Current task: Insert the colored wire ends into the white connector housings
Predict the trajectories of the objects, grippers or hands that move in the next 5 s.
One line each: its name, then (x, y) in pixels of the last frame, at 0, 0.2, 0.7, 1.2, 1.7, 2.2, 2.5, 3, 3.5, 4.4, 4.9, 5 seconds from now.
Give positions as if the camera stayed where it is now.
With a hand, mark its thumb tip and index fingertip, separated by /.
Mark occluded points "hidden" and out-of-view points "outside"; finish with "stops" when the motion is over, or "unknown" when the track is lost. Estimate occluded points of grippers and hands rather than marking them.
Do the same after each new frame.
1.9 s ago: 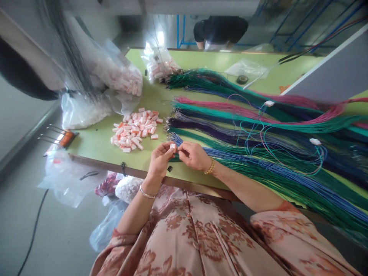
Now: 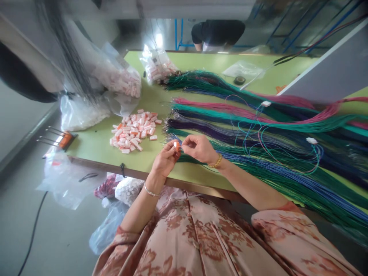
thin blue wire: (182, 146) (182, 147) (181, 147) (180, 147) (191, 154) (191, 155) (191, 154) (190, 154) hidden hidden hidden hidden
thin dark purple wire: hidden hidden hidden hidden hidden hidden (181, 129) (170, 128) (182, 142) stops
right hand: (182, 149)/(184, 149) (183, 150)/(184, 151) (182, 150)/(183, 152) (181, 150)/(182, 153) (181, 132)/(181, 133) (182, 130)/(182, 131) (183, 132)/(182, 132) (171, 129)/(171, 130) (183, 145)/(185, 146) (181, 146)/(183, 150) stops

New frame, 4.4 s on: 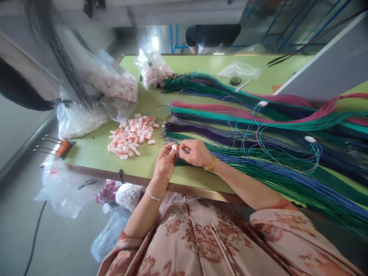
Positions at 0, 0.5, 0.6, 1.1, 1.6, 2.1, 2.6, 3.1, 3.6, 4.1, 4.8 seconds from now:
thin dark purple wire: (179, 148) (179, 148) (179, 148) (191, 157) (190, 157) (190, 157) hidden hidden hidden hidden hidden
thin gray wire: hidden hidden hidden hidden (180, 121) (172, 120) (177, 135) (179, 143) stops
left hand: (177, 149)/(174, 145) (178, 147)/(174, 145) (178, 146)/(174, 145) (173, 145)/(171, 143) (173, 145)/(171, 143) (173, 146)/(171, 144) (172, 141)/(172, 142) (178, 142)/(176, 145) (176, 144)/(174, 142) (178, 145)/(175, 144) (182, 143)/(178, 143)
right hand: (179, 150)/(181, 154) (180, 151)/(180, 154) (180, 150)/(181, 153) (180, 130)/(181, 131) (181, 125)/(180, 123) (173, 122)/(173, 123) (178, 135)/(180, 140) (181, 146)/(182, 147) (183, 149)/(185, 150) stops

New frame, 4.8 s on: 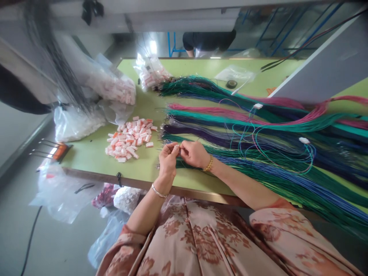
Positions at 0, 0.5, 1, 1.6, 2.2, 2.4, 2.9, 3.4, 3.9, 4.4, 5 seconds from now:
thin gray wire: (180, 146) (195, 159) (194, 159) hidden hidden hidden hidden hidden hidden hidden hidden
thin teal wire: hidden (186, 121) (186, 119) (182, 138) (184, 142) (183, 142) (182, 142) (197, 151) (199, 150) (199, 151) hidden
thin pink wire: hidden hidden hidden hidden hidden hidden hidden hidden hidden (184, 113) (179, 106)
left hand: (181, 146)/(177, 145) (179, 142)/(177, 141) (178, 141)/(176, 141) (179, 140)/(176, 139) (180, 141)/(177, 139) (180, 141)/(177, 140) (180, 141)/(176, 141) (181, 140)/(179, 139) stops
right hand: (182, 151)/(183, 153) (186, 124)/(187, 125) (187, 122)/(186, 123) (184, 141)/(185, 142) (184, 146)/(186, 146) (184, 145)/(186, 146) (182, 145)/(183, 147) (188, 119)/(187, 121) (186, 118)/(187, 120) (185, 119)/(184, 119) (179, 113)/(179, 113)

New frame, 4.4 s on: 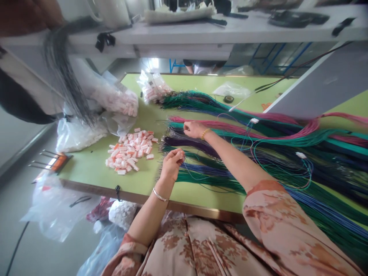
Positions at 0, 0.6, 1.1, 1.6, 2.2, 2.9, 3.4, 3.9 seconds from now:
thin pink wire: (185, 126) (179, 120) (180, 143) (187, 150) (186, 152) (185, 152) (200, 148) (198, 148)
right hand: (185, 132)/(184, 132) (179, 126)/(179, 126) (181, 144)/(181, 145) (188, 154)/(190, 155) (186, 155)/(188, 158) (185, 157)/(187, 160) (189, 125)/(188, 124) (194, 122)/(194, 121)

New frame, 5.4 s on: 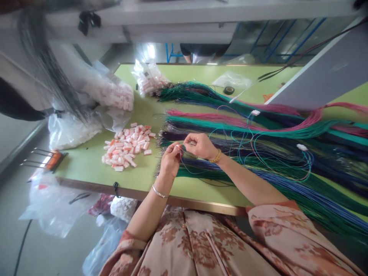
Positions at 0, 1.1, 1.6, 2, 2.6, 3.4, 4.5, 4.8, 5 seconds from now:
white and orange connector housing: (178, 148) (179, 149) (179, 148) (180, 149) (181, 149) (180, 150) (185, 139) stops
thin light blue wire: (220, 127) (219, 129) (219, 129) (213, 136) (210, 134) (211, 135) hidden hidden hidden
thin dark green wire: hidden hidden hidden hidden (188, 108) (188, 101) (210, 115) (209, 117) (208, 119)
left hand: (180, 145)/(177, 144) (182, 147)/(179, 146) (182, 146)/(178, 145) (181, 145)/(179, 144) (181, 146)/(179, 145) (182, 146)/(179, 145) (188, 137)/(183, 135) stops
right hand: (186, 147)/(186, 148) (185, 149)/(185, 152) (183, 149)/(183, 151) (188, 113)/(186, 113) (189, 113)/(187, 112) (187, 105)/(188, 105) (191, 138)/(191, 138) (190, 139)/(191, 139) (188, 140)/(189, 140)

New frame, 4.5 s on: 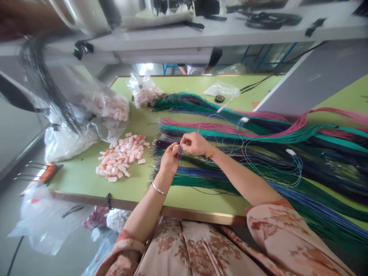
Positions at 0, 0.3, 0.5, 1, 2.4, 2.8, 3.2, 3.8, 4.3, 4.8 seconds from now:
white and orange connector housing: (178, 148) (177, 147) (177, 148) (177, 149) (233, 137) (257, 144) stops
white and orange connector housing: hidden hidden hidden hidden hidden hidden hidden (140, 161) (155, 175) (159, 175)
thin green wire: hidden hidden hidden hidden hidden hidden (165, 168) (158, 166) (161, 176) (166, 180)
left hand: (180, 146)/(176, 144) (179, 146)/(175, 144) (180, 146)/(176, 145) (179, 146)/(175, 146) (160, 140)/(169, 135) (158, 169)/(158, 163) (136, 171)/(137, 167) (143, 167)/(146, 160) (152, 173)/(153, 168) (157, 174)/(158, 170)
right hand: (183, 147)/(183, 147) (182, 148)/(183, 148) (181, 149)/(182, 149) (181, 148)/(181, 149) (234, 143)/(231, 139) (181, 168)/(180, 169) (165, 170)/(165, 170) (160, 169)/(160, 170) (162, 180)/(164, 181) (168, 184)/(169, 186)

